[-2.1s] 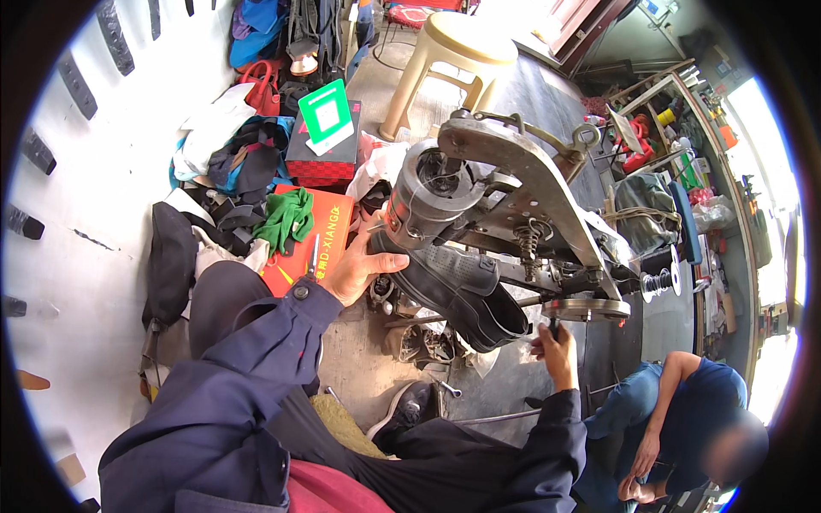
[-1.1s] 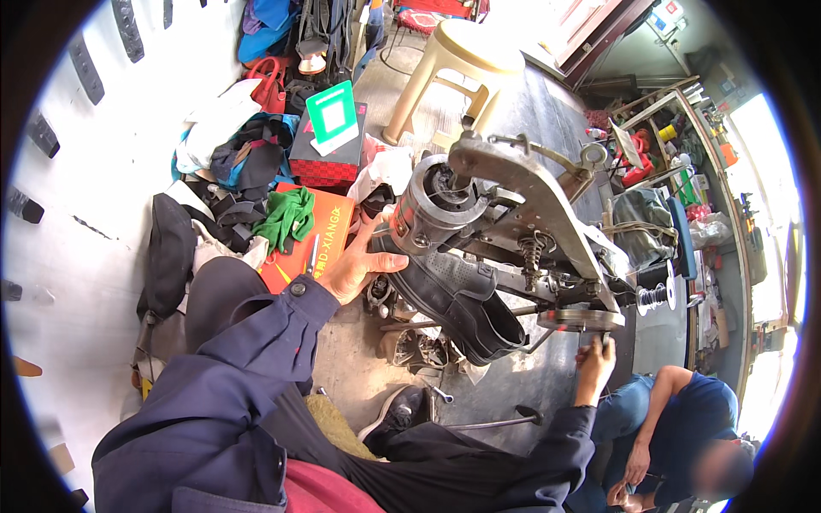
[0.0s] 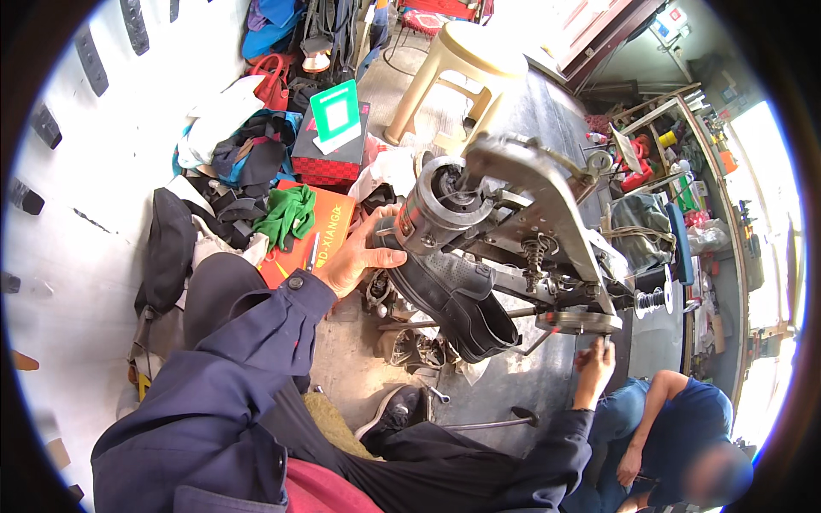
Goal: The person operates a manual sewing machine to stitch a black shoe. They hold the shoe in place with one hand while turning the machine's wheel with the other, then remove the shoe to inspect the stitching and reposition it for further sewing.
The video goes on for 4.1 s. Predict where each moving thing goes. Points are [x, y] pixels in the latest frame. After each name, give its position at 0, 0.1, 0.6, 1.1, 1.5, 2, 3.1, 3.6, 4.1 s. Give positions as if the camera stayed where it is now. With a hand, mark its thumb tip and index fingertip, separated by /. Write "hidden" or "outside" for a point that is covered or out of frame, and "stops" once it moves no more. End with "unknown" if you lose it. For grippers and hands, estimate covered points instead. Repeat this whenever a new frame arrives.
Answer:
black leather loafer: [446, 290] [445, 291] [445, 290] [444, 291] [445, 288] [439, 274] [428, 270] [404, 263] [424, 271]
left hand: [404, 256]/[405, 208] [404, 257]/[402, 206] [402, 255]/[398, 206] [406, 250]/[408, 217] [406, 254]/[405, 212] [406, 261]/[398, 198] [391, 252]/[385, 224] [387, 247]/[382, 222] [376, 248]/[370, 228]
right hand: [596, 337]/[590, 344] [563, 338]/[560, 344] [584, 337]/[579, 344] [609, 335]/[600, 343] [544, 334]/[534, 345] [537, 309]/[528, 292] [469, 320]/[487, 275] [468, 292]/[492, 274] [341, 350]/[348, 332]

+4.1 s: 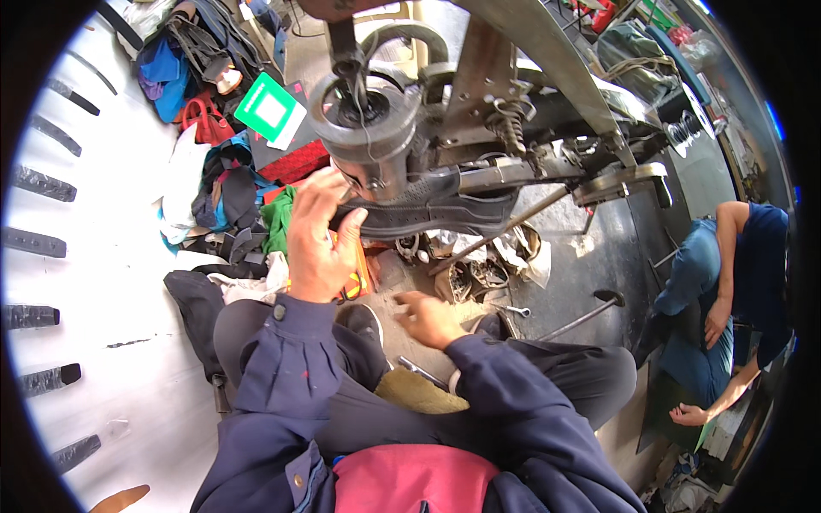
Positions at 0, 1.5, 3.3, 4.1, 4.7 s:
black leather loafer: [423, 208] [446, 203] stops
large black-handled scissors: hidden [536, 176] [413, 283] [413, 281] [407, 291]
left hand: [363, 212]/[346, 197] [360, 212]/[368, 189] [359, 210]/[377, 184] stops
right hand: [400, 317]/[399, 295] [552, 224]/[560, 163] [454, 273]/[395, 330] [454, 266]/[396, 323] [453, 279]/[387, 334]

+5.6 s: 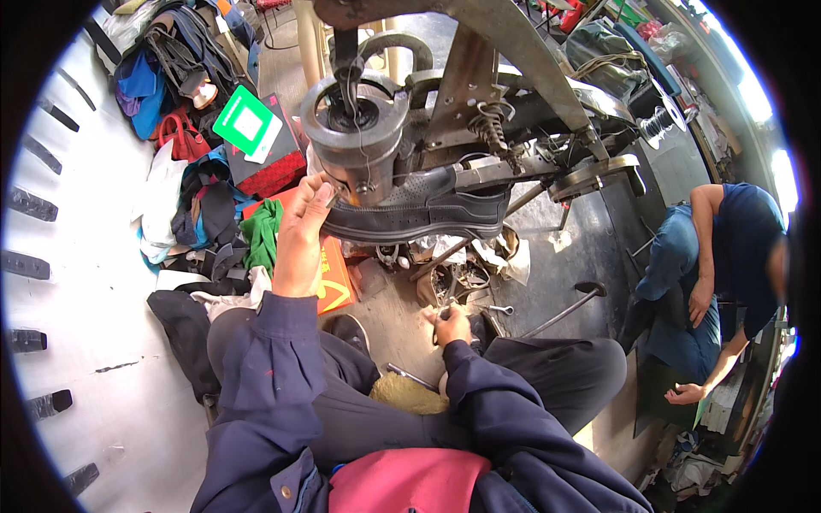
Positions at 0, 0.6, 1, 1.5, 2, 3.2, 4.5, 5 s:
black leather loafer: [413, 209] [373, 213] [342, 292] [535, 306] [612, 321] [614, 310] stops
left hand: [324, 187]/[338, 175] [325, 230]/[322, 184] [301, 338]/[280, 287] [418, 347]/[430, 321] [413, 347]/[420, 326] [405, 339]/[397, 348] [435, 358]/[433, 351] [444, 359]/[441, 350]
right hand: [425, 313]/[444, 318] [476, 254]/[481, 243] [416, 274]/[416, 248] [547, 292]/[552, 289] [612, 330]/[625, 321] [440, 321]/[450, 318] [699, 506]/outside unknown

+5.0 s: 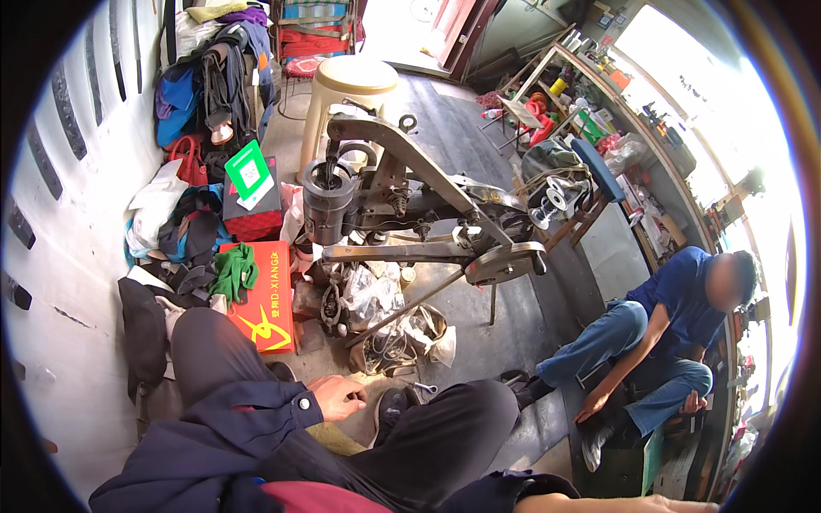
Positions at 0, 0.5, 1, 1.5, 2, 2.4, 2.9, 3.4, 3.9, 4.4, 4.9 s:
black leather loafer: [598, 436] [598, 436] [598, 436] [598, 436] [598, 436] [618, 424] [613, 427] [417, 344] [334, 368] [344, 366] [343, 369]
left hand: [362, 406]/[362, 400] [365, 407]/[365, 401] [366, 408]/[366, 401] [351, 404]/[353, 396] [357, 404]/[360, 396] [352, 403]/[357, 395] [354, 401]/[359, 392] [321, 342]/[348, 297] [277, 313]/[315, 318] [304, 308]/[337, 318] [309, 315]/[337, 322]

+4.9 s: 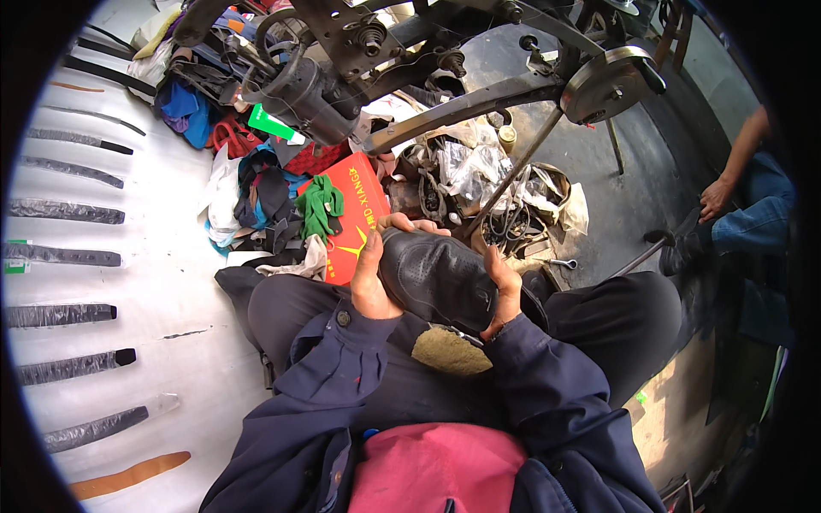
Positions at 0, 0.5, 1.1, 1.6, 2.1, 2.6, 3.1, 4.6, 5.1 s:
black leather loafer: [440, 278] [438, 279] [438, 280] [439, 277] [440, 276] [440, 266] [439, 270] [450, 263] [401, 247]
right hand: [492, 247]/[447, 247] [490, 252]/[447, 250] [487, 250]/[441, 248] [488, 247]/[439, 248] [487, 249]/[445, 250] [491, 248]/[446, 246] [486, 243]/[448, 248] [462, 248]/[439, 245] [435, 223]/[453, 234]

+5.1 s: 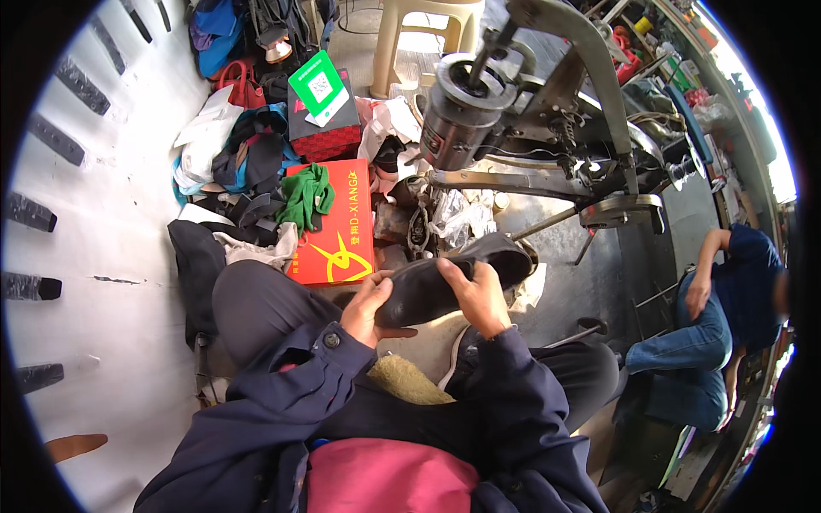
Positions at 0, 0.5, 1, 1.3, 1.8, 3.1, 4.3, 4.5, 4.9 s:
black leather loafer: [443, 282] [389, 196] [427, 200] [458, 198] [468, 199] [466, 197] [446, 195] stops
left hand: [385, 277]/[398, 272] [345, 251]/[348, 223] [378, 188]/[396, 179] [410, 169]/[421, 161] [417, 170]/[430, 160] [402, 174]/[403, 156] [407, 188]/[412, 160] [416, 195]/[414, 161] [435, 219]/[422, 164]
right hand: [442, 263]/[448, 276] [423, 195]/[428, 189] [483, 198]/[480, 198] [528, 193]/[532, 183] [536, 175]/[536, 160] [652, 215]/[655, 218] [469, 169]/[480, 151] [466, 167]/[472, 159] [488, 206]/[489, 187]

